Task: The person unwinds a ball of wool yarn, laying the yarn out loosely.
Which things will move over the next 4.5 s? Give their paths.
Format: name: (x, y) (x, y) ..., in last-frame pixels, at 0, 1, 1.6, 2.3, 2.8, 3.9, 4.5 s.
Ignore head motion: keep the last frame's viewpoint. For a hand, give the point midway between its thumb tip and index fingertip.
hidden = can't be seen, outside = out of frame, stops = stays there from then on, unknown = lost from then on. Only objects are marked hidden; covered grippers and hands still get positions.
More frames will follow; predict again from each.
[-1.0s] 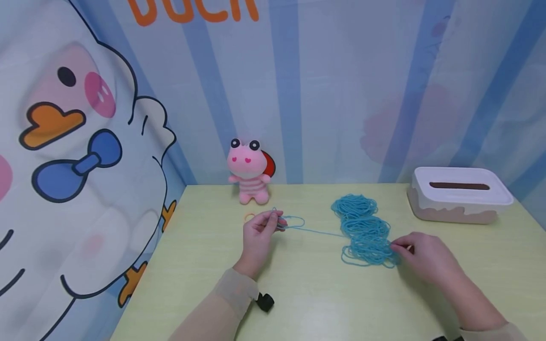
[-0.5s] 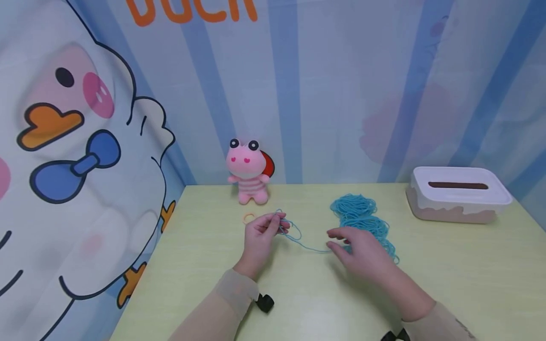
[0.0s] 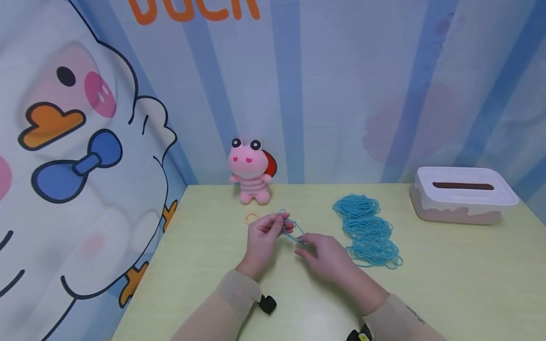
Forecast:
blue wool yarn: (365, 230) (363, 223) (363, 229) (364, 229) (366, 230) (358, 221) (366, 230)
right hand: (294, 240) (339, 233) (368, 233) (366, 232) (298, 223) (343, 221) (380, 229)

